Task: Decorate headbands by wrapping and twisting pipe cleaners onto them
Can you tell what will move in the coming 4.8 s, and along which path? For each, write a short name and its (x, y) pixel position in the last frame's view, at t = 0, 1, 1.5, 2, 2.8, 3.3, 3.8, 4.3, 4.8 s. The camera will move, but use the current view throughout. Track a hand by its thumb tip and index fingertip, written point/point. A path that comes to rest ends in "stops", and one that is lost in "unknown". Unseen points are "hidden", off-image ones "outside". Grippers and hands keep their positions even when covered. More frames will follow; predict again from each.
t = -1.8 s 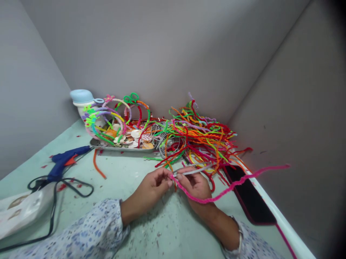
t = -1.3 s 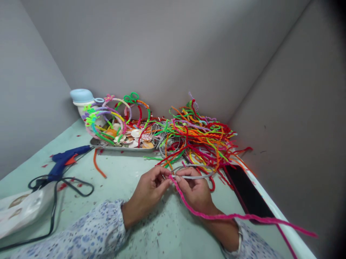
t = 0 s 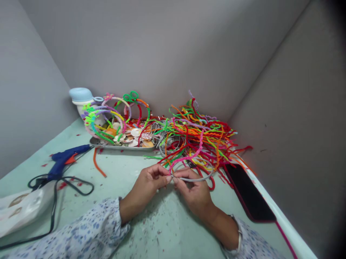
pink pipe cleaner: (194, 155) (182, 149) (185, 150) (184, 146) (183, 148) (185, 148) (185, 151) (190, 147) (206, 164)
thin gray headband: (192, 169) (188, 163) (188, 163) (188, 164) (188, 164) (188, 164) (186, 161) (185, 160) (182, 167)
left hand: (173, 177)/(170, 178) (170, 172)/(167, 177) (169, 169)/(166, 177) (165, 172)/(163, 175) (168, 172)/(165, 177) (168, 174)/(167, 175) (169, 172)/(167, 175) (168, 173)/(166, 172) (166, 174)/(167, 168)
right hand: (176, 179)/(174, 177) (179, 175)/(177, 175) (178, 174)/(177, 173) (175, 182)/(171, 181) (176, 184)/(172, 184) (176, 183)/(173, 183) (177, 176)/(176, 177) stops

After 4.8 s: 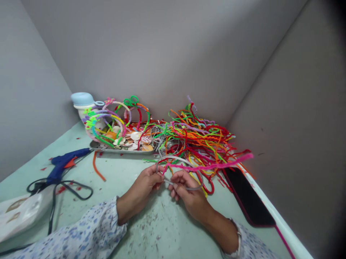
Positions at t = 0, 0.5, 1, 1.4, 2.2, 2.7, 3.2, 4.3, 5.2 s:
pink pipe cleaner: (204, 168) (196, 157) (194, 150) (174, 143) (191, 162) (191, 163) (194, 166) (196, 176) (201, 200)
thin gray headband: (181, 171) (175, 163) (190, 162) (172, 151) (172, 159) (172, 157) (172, 160) (175, 158) (180, 161)
left hand: (165, 178)/(166, 171) (167, 175)/(166, 171) (171, 181)/(174, 180) (169, 172)/(170, 174) (176, 180)/(171, 184) (174, 179)/(170, 183) (174, 179)/(169, 183) (171, 176)/(171, 178) (168, 174)/(172, 172)
right hand: (173, 184)/(172, 181) (176, 182)/(172, 180) (187, 172)/(180, 177) (181, 174)/(178, 173) (187, 168)/(188, 185) (188, 173)/(174, 185) (191, 176)/(181, 176) (177, 193)/(169, 193) (172, 181)/(174, 177)

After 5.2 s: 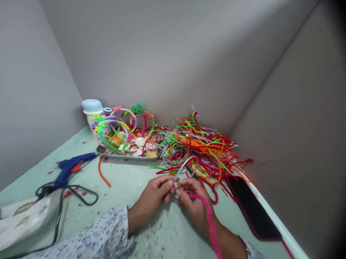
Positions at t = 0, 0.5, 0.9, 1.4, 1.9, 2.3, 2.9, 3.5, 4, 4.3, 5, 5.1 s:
pink pipe cleaner: (208, 210) (211, 214) (210, 220) (224, 208) (204, 190) (214, 189) (217, 190) (215, 189) (206, 181) (205, 177) (207, 177) (209, 176)
thin gray headband: (186, 169) (188, 171) (186, 173) (185, 176) (186, 179) (191, 179) (190, 183) (189, 183) (188, 184) stops
left hand: (175, 182)/(178, 181) (178, 187)/(177, 190) (174, 189)/(174, 190) (176, 191)/(175, 193) (175, 194)/(175, 196) (177, 195)/(176, 199) (176, 199)/(178, 202) (176, 198)/(177, 202) (178, 198)/(180, 200) (177, 200)/(179, 205) stops
right hand: (178, 190)/(180, 185) (181, 193)/(181, 193) (178, 198)/(174, 189) (181, 196)/(175, 191) (185, 197)/(175, 192) (184, 197)/(174, 192) (183, 198)/(175, 195) (184, 197)/(176, 193) (185, 195)/(181, 190) stops

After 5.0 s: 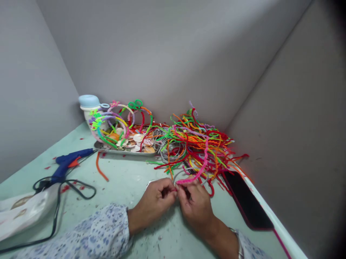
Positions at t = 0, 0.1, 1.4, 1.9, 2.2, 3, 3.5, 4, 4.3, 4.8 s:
pink pipe cleaner: (202, 169) (205, 169) (204, 174) (200, 174) (201, 176) (200, 174) (198, 175) (195, 169) (194, 167) (193, 170)
left hand: (174, 193)/(174, 198) (175, 192)/(175, 198) (175, 192)/(176, 197) (176, 191)/(177, 195) (174, 190)/(176, 191) (174, 190)/(175, 194) (175, 191)/(176, 194) (174, 192)/(175, 197) (174, 194)/(175, 198) (172, 187)/(171, 193)
right hand: (180, 187)/(177, 185) (181, 186)/(178, 184) (180, 184)/(179, 188) (181, 184)/(179, 188) (182, 181)/(181, 184) (180, 183)/(179, 186) (179, 184)/(177, 187) (179, 186)/(177, 191) (180, 186)/(177, 192) (179, 188)/(177, 186)

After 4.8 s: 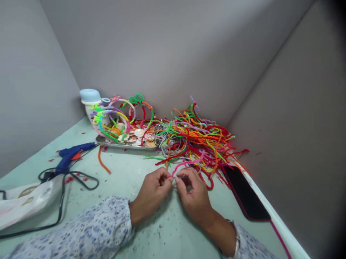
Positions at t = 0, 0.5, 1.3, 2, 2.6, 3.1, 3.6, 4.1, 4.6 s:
pink pipe cleaner: (194, 163) (193, 162) (192, 157) (192, 156) (192, 155) (192, 155) (192, 155) (192, 155) (191, 152)
left hand: (172, 178)/(172, 184) (173, 176)/(174, 183) (172, 176)/(174, 182) (172, 176)/(175, 181) (173, 177)/(175, 181) (172, 175)/(174, 179) (173, 177)/(175, 180) (172, 177)/(176, 180) (171, 174)/(175, 174)

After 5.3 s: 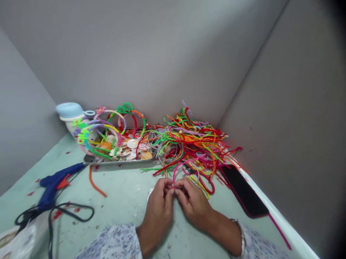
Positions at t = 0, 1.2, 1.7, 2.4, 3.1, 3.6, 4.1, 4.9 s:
pink pipe cleaner: (190, 160) (196, 167) (192, 162) (196, 177) (185, 189) (207, 196) (199, 181) (205, 184)
thin gray headband: (183, 176) (187, 173) (183, 167) (181, 172) (181, 166) (181, 166) (181, 165) (190, 176)
left hand: (173, 188)/(175, 185) (173, 186)/(176, 191) (170, 179)/(171, 184) (168, 179)/(170, 183) (167, 178)/(167, 182) (167, 178)/(168, 182) (168, 178)/(169, 181) (175, 184)/(174, 188)
right hand: (179, 191)/(174, 188) (186, 190)/(178, 193) (181, 190)/(178, 180) (179, 197)/(173, 192) (172, 214)/(166, 203) (171, 209)/(167, 207) (178, 192)/(175, 178) (183, 186)/(179, 186)

